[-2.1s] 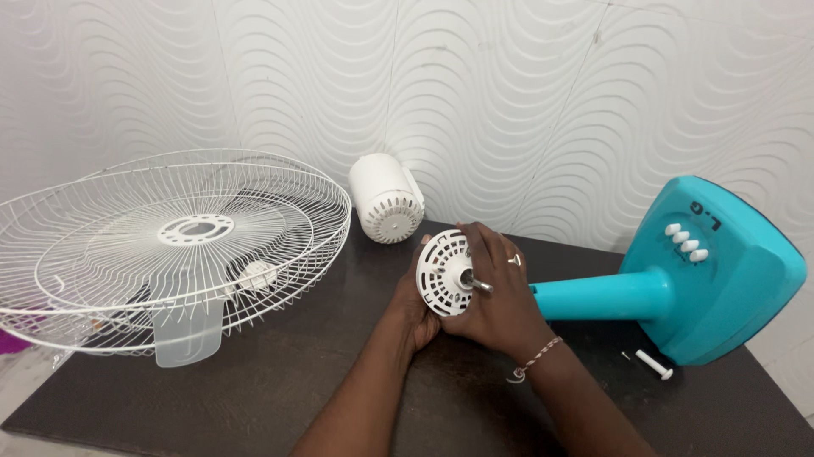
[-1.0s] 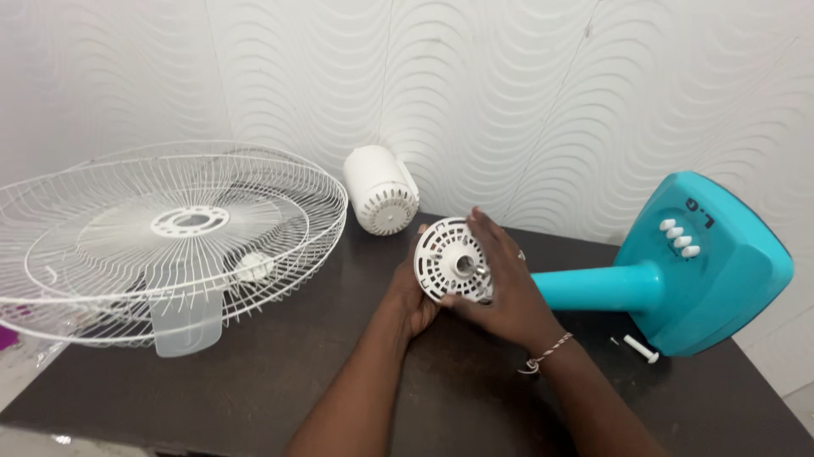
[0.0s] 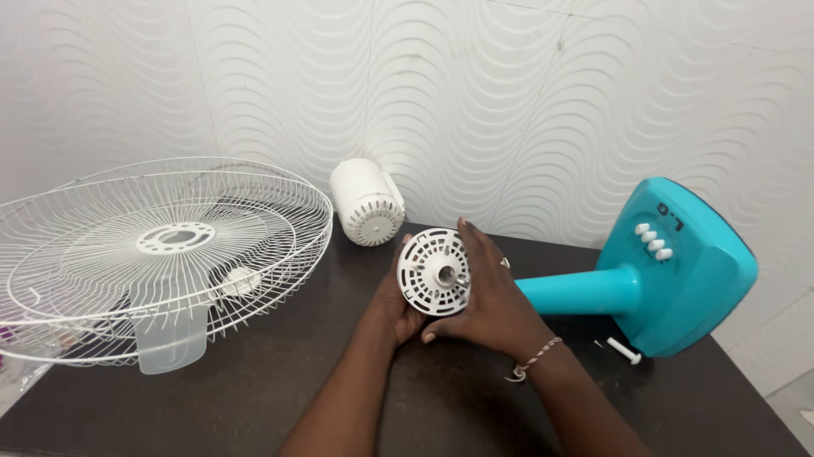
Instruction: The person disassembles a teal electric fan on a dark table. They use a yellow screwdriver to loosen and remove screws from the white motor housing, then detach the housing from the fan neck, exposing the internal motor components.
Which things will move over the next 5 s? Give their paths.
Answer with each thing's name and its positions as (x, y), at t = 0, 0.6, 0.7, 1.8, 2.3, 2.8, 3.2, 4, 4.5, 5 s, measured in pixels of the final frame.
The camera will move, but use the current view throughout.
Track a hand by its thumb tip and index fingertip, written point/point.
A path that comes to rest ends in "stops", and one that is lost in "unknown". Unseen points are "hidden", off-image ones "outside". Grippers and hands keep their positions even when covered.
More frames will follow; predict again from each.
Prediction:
right hand: (423, 338)/(463, 221) (408, 322)/(450, 222) (409, 306)/(448, 226) (420, 314)/(452, 233) (420, 316)/(455, 228) (423, 321)/(459, 222) (437, 327)/(471, 232) (465, 321)/(481, 234) (592, 387)/(581, 379) (546, 361)/(548, 354)

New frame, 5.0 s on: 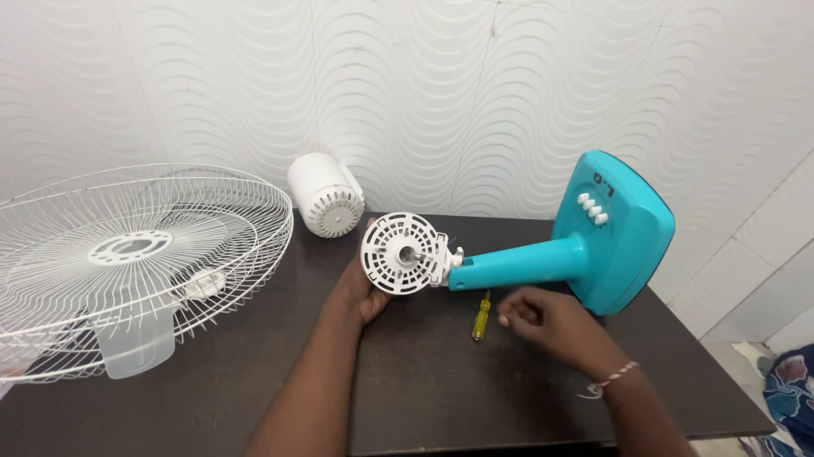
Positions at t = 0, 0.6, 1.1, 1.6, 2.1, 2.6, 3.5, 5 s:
yellow screwdriver: (482, 316) (482, 316) (482, 316) (486, 318) (490, 320) (493, 321) (456, 269) (432, 255)
right hand: (503, 321)/(505, 315) (432, 250)/(432, 243) (425, 251)/(427, 248) (423, 256)/(428, 248) (439, 261)/(441, 253) (477, 343)/(485, 326) (461, 278)/(467, 261) (426, 258)/(436, 231)

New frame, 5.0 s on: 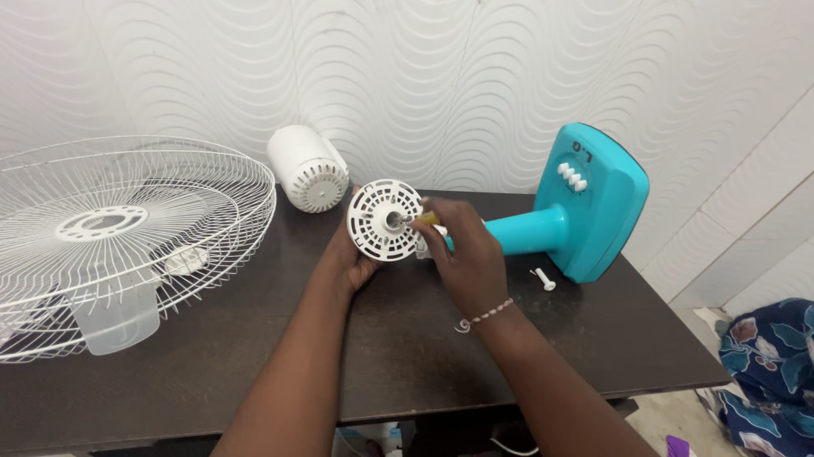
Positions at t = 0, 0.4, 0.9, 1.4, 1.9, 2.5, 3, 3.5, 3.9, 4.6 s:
right hand: (416, 227)/(426, 199) (421, 218)/(435, 193) (426, 230)/(440, 199) (420, 229)/(426, 200) (422, 235)/(426, 217) (435, 225)/(441, 195) (422, 229)/(430, 208) (413, 226)/(420, 199) (414, 225)/(418, 191) (414, 232)/(426, 212)

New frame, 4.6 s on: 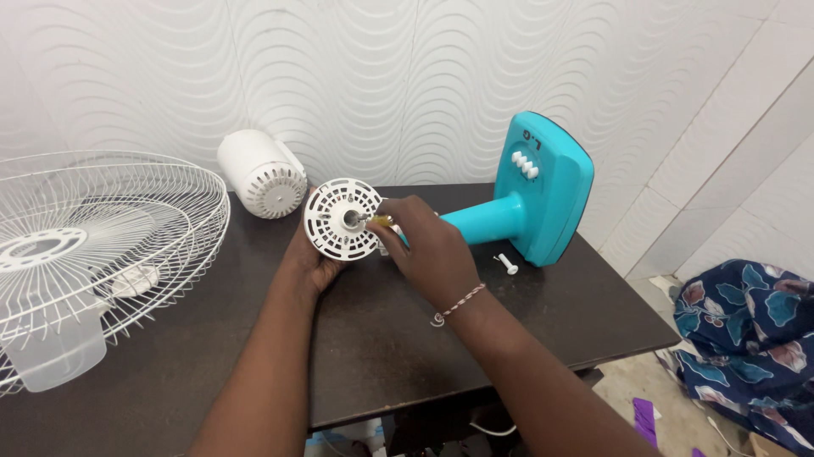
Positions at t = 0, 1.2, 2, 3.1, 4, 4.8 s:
teal fan stand with white motor head: (455, 226) (462, 221) (460, 222) (444, 226) (445, 229) (472, 222)
yellow screwdriver: (379, 221) (376, 216) (377, 217) (434, 284) stops
small metal screw: (496, 259) (496, 259) (496, 259) hidden hidden (373, 198)
right hand: (371, 228)/(380, 207) (382, 230)/(394, 219) (382, 228)/(394, 232) (486, 263)/(477, 253) (501, 255)/(495, 259) (379, 202)/(382, 197)

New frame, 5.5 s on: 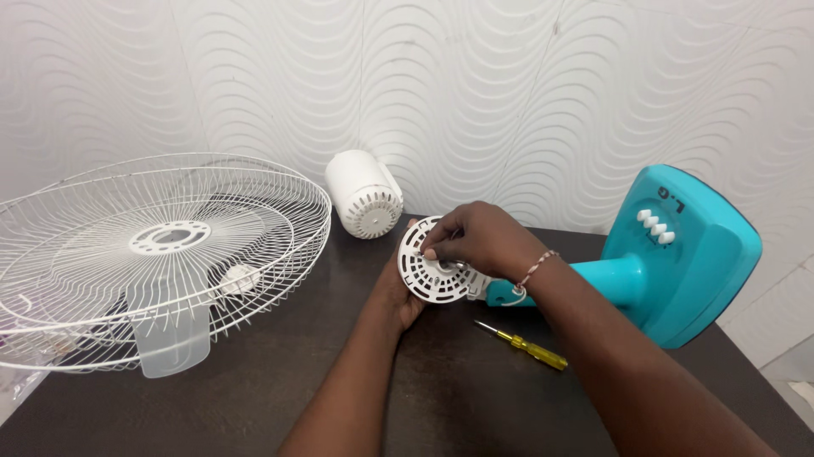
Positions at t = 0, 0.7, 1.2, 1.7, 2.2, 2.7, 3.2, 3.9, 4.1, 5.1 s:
teal fan stand with white motor head: (570, 281) (570, 284) (575, 286) (576, 288) (590, 286) (588, 282) (549, 284) stops
small metal screw: (425, 253) (423, 254) (420, 255) (423, 258) (428, 249) (426, 232) (428, 221) hidden hidden hidden
left hand: (409, 226)/(442, 231) (416, 229)/(445, 225) (415, 230)/(442, 226) (402, 224)/(442, 229) (402, 221)/(435, 228) (410, 222)/(438, 228) (405, 213)/(443, 223) (404, 212)/(445, 233) (409, 213)/(445, 234) (409, 229)/(435, 262)
right hand: (433, 257)/(431, 248) (428, 256)/(426, 247) (430, 257)/(429, 252) (429, 255)/(437, 247) (435, 246)/(445, 240) (432, 230)/(439, 223) (434, 224)/(442, 220) (427, 273)/(434, 220) (423, 275)/(438, 222) (429, 272)/(440, 227)

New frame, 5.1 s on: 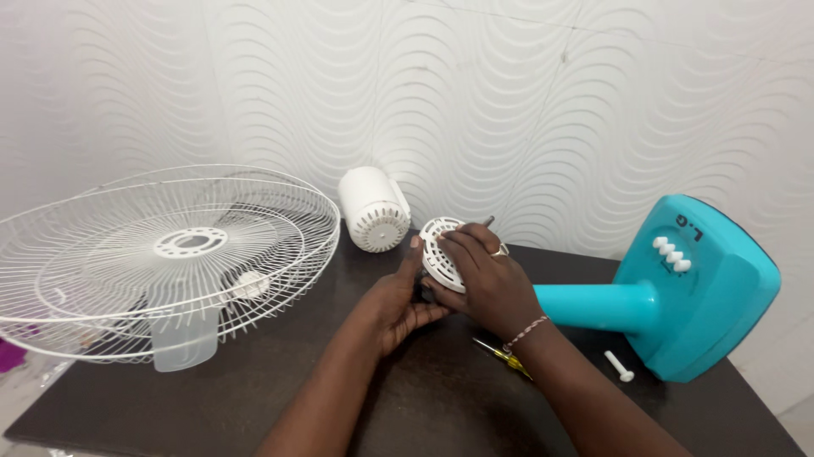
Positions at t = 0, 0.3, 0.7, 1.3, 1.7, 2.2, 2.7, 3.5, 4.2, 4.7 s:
teal fan stand with white motor head: (552, 305) (556, 308) (557, 305) (557, 302) (567, 301) (583, 306) (556, 306) (556, 305) (539, 300) (564, 300)
yellow screwdriver: (507, 359) (507, 359) (507, 359) (507, 359) (507, 359) (507, 359) (513, 362) (529, 345) (544, 202) (476, 201)
left hand: (414, 240)/(441, 274) (421, 244)/(433, 289) (457, 302)/(417, 220) (449, 292)/(435, 239) (458, 300)/(434, 240) (462, 303)/(436, 240) (463, 301)/(437, 242) (464, 303)/(434, 237) (458, 297)/(430, 231) (460, 298)/(431, 232)
right hand: (431, 283)/(442, 239) (439, 286)/(443, 242) (444, 288)/(443, 241) (434, 290)/(443, 248) (455, 258)/(450, 250) (492, 277)/(491, 263) (511, 358)/(521, 347) (527, 346)/(534, 330) (545, 188)/(551, 186) (478, 196)/(487, 184)

